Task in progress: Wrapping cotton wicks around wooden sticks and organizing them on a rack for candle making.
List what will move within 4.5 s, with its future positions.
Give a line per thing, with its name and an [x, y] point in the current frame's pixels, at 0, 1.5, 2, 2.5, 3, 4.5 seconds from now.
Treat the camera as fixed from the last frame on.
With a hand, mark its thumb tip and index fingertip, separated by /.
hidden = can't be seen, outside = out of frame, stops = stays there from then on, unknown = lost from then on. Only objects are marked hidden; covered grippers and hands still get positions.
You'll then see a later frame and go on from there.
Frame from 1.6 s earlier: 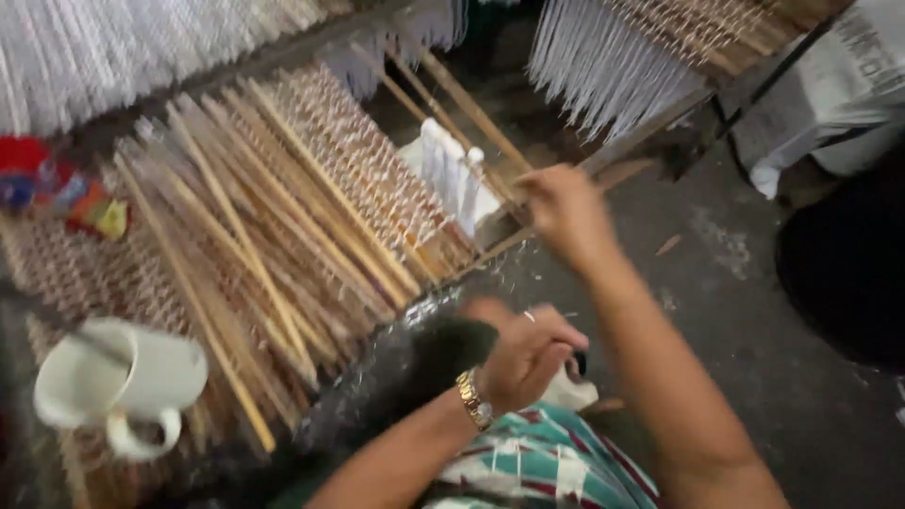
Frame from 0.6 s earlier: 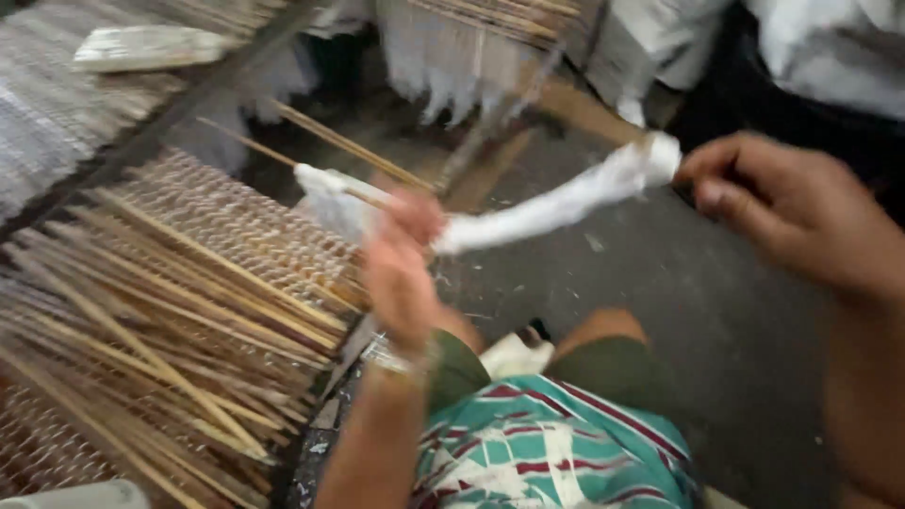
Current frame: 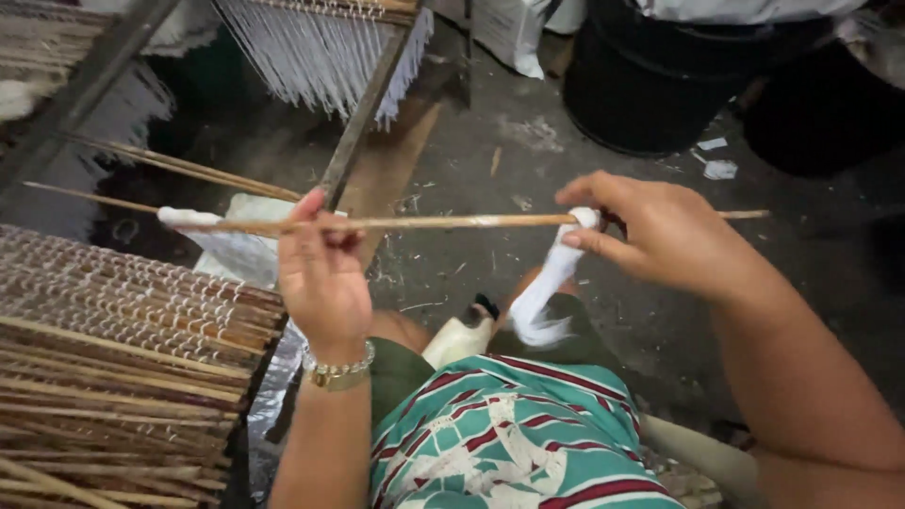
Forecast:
long wooden stick: [474, 221] [373, 237] [383, 231] [421, 233] [420, 232] [483, 206]
bundle of white cotton wicks: [552, 280] [480, 308] [480, 290] [503, 300] [502, 292] [501, 275]
left hand: [342, 221]/[339, 193] [445, 247]/[446, 220] [439, 259]/[428, 230] [449, 260]/[449, 246] [441, 275]/[431, 276] [255, 235]/[265, 245]
right hand: [566, 236]/[565, 202] [499, 240]/[512, 231] [502, 240]/[517, 227] [508, 236]/[544, 230] [518, 234]/[540, 230] [559, 216]/[563, 209]

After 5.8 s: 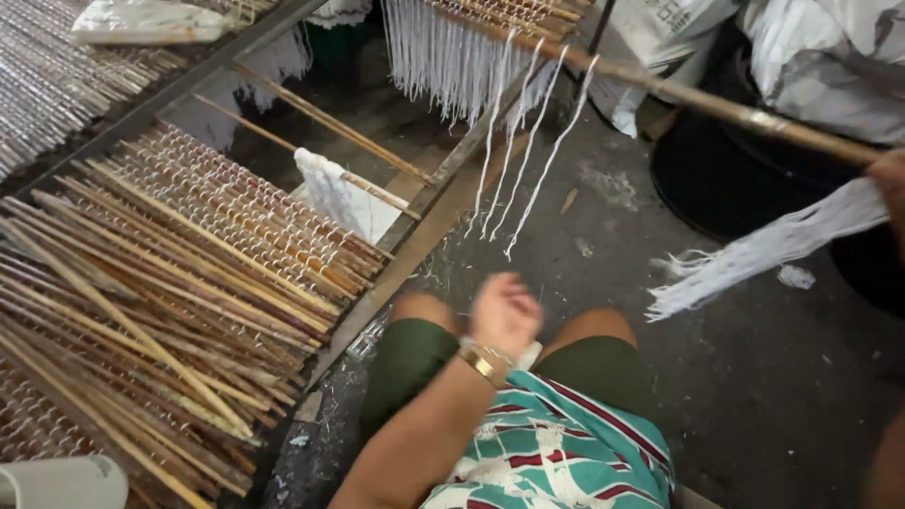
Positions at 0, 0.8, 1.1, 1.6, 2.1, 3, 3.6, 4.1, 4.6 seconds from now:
long wooden stick: [721, 109] [650, 249] [641, 231] [589, 227] [582, 219] [584, 220] [592, 220] [572, 235] [582, 228]
bundle of white cotton wicks: [771, 247] [698, 313] [692, 307] [665, 327] [662, 312] [653, 313] [655, 317] [661, 311] [644, 313]
left hand: [511, 275]/[507, 281] [643, 247]/[638, 219] [684, 279]/[692, 282] [650, 265]/[664, 269] [649, 276]/[642, 265] [620, 251]/[637, 249] [607, 246]/[615, 248] [658, 293]/[652, 288] [610, 259]/[612, 270]
right hand: [874, 158]/[870, 171] [779, 273]/[746, 262] [744, 276]/[740, 267] [710, 280]/[710, 277] [709, 280]/[699, 271] [706, 278]/[701, 276] [698, 272]/[706, 277] [678, 282]/[684, 280] [677, 274]/[702, 280]

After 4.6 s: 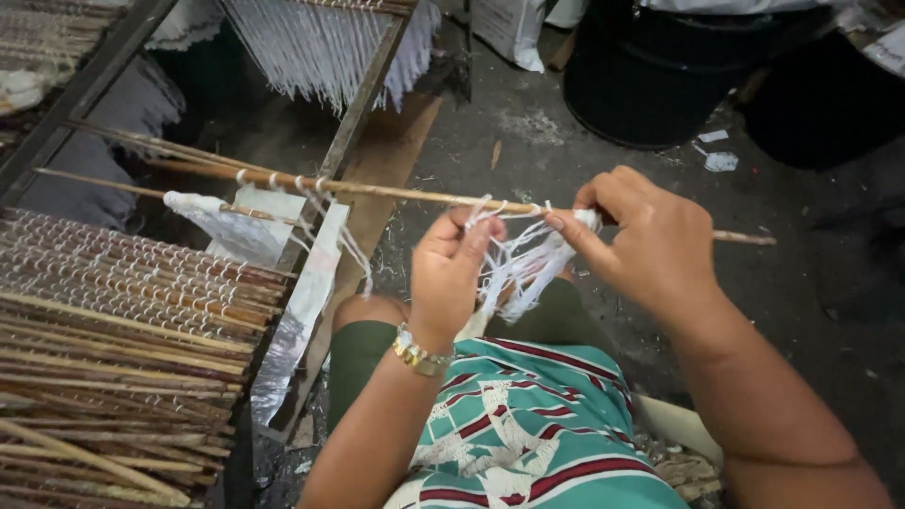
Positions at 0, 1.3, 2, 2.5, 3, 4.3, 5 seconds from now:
long wooden stick: [455, 201] [471, 174] [565, 21] [571, 93] [581, 111] [561, 134] [413, 137]
bundle of white cotton wicks: [537, 266] [504, 242] [600, 166] [606, 198] [613, 210] [594, 218] [554, 240]
left hand: [489, 224]/[496, 233] [328, 182]/[336, 190] [392, 245]/[413, 261] [367, 112]/[357, 53] [334, 97]/[324, 52] [565, 179]/[576, 165] [554, 200]/[563, 192]
right hand: [554, 218]/[582, 216] [563, 189]/[548, 174] [685, 40]/[673, 27] [679, 111]/[669, 86] [675, 133]/[671, 111] [649, 165]/[642, 135] [600, 169]/[590, 163]

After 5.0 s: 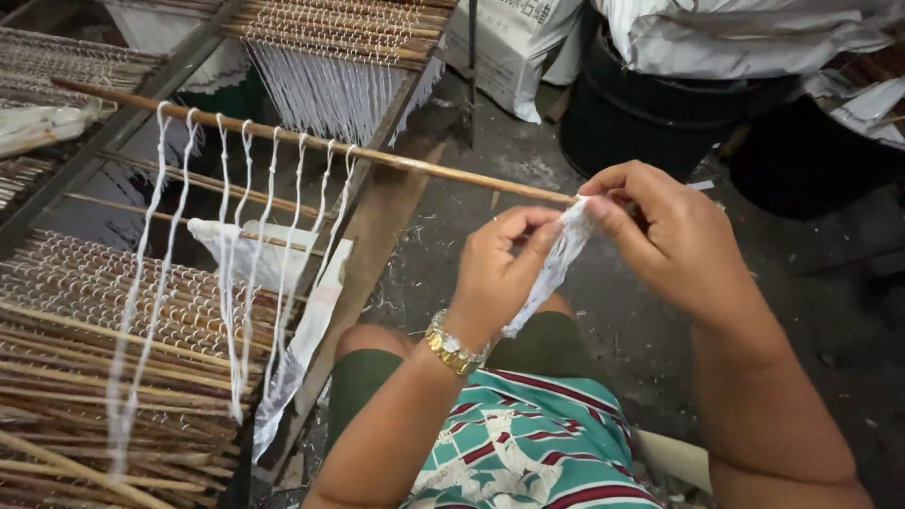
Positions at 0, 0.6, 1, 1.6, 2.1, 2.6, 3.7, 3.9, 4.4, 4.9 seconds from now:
long wooden stick: [431, 170] [439, 183] [426, 175] [417, 177] [444, 184] [452, 186] [524, 148] [528, 147] [528, 155] [464, 168]
bundle of white cotton wicks: [554, 264] [544, 278] [548, 280] [553, 256] [539, 259] [545, 269] [602, 269] [599, 263] [594, 273] [579, 266]
left hand: [555, 228]/[563, 223] [492, 204]/[510, 203] [484, 206]/[495, 202] [554, 242]/[549, 229] [465, 203]/[478, 211] [435, 199]/[457, 203] [510, 310]/[511, 300] [507, 321]/[501, 313] [503, 320]/[495, 318] [505, 245]/[469, 192]
right hand: [595, 202]/[587, 198] [582, 211]/[594, 219] [580, 208]/[592, 219] [570, 207]/[579, 215] [595, 216]/[581, 205] [585, 213]/[574, 207] [652, 186]/[647, 185] [654, 186]/[648, 186] [649, 190]/[644, 189] [609, 204]/[605, 199]

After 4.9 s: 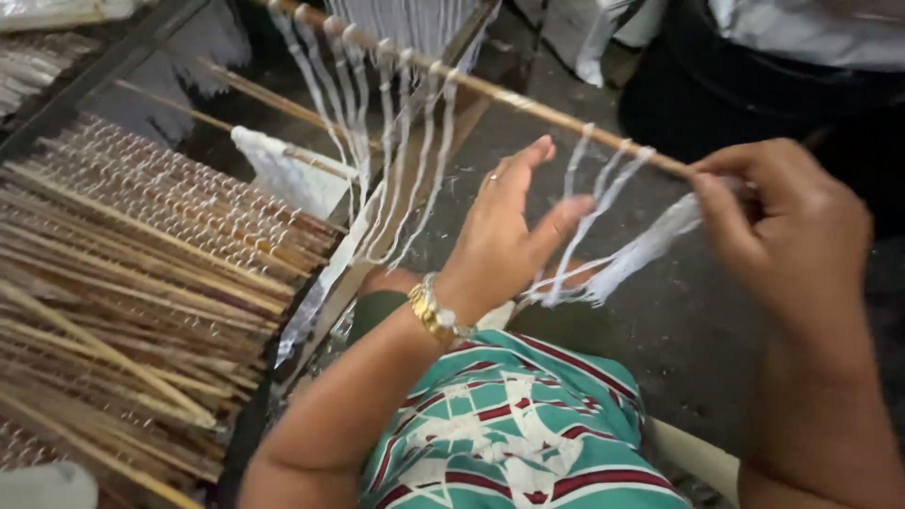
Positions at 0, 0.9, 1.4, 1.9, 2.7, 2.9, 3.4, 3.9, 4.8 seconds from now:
long wooden stick: [544, 113] [475, 120] [463, 118] [491, 120] [662, 33] [628, 70] [629, 87] [635, 93] [622, 98]
bundle of white cotton wicks: [651, 243] [609, 250] [589, 257] [594, 232] [691, 183] [688, 190] [669, 218] stops
left hand: [584, 205]/[548, 141] [566, 191]/[542, 184] [490, 139]/[498, 163] [443, 127]/[449, 147] [549, 160]/[567, 109] [569, 114]/[594, 40] [398, 54]/outside [427, 65]/outside [587, 141]/[595, 152]
right hand: [705, 179]/[700, 173] [646, 175]/[642, 172] [623, 176]/[617, 171] [647, 175]/[648, 168] [799, 78]/[800, 72] [763, 111]/[768, 104] [768, 125]/[772, 118] [766, 135]/[770, 125] [757, 148]/[750, 124]

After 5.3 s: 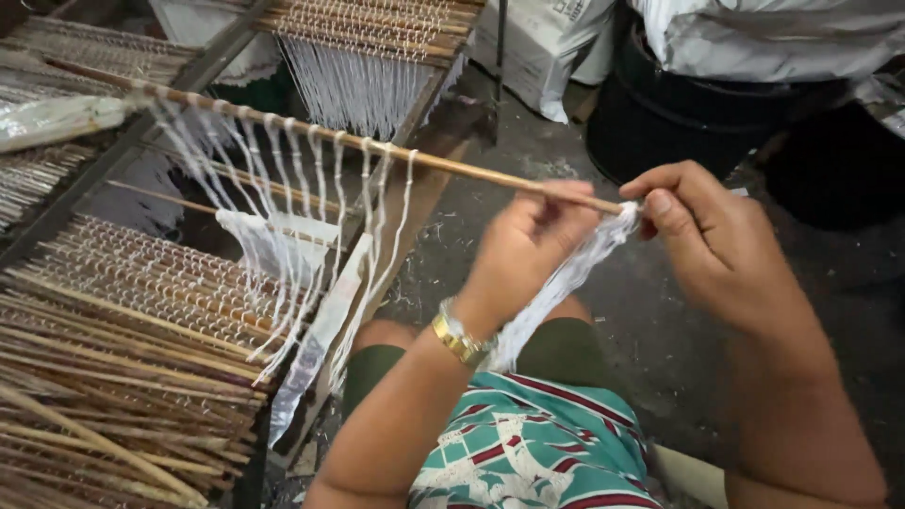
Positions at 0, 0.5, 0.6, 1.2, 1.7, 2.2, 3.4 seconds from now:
long wooden stick: [452, 167] [422, 159] [419, 160] [406, 172] [404, 168] stops
bundle of white cotton wicks: [563, 283] [582, 286] [577, 281] [555, 277] [544, 285] [548, 289] [558, 282]
left hand: [587, 217]/[589, 196] [594, 243]/[588, 223] [585, 232]/[590, 237] [565, 230]/[564, 229] [492, 205]/[530, 216] [538, 225]/[538, 230] [481, 199]/[504, 224]
right hand: [656, 198]/[629, 194] [618, 211]/[616, 200] [616, 215]/[617, 200] [596, 219]/[594, 204] [591, 215]/[591, 202] [586, 219]/[587, 204] [599, 214]/[593, 209]

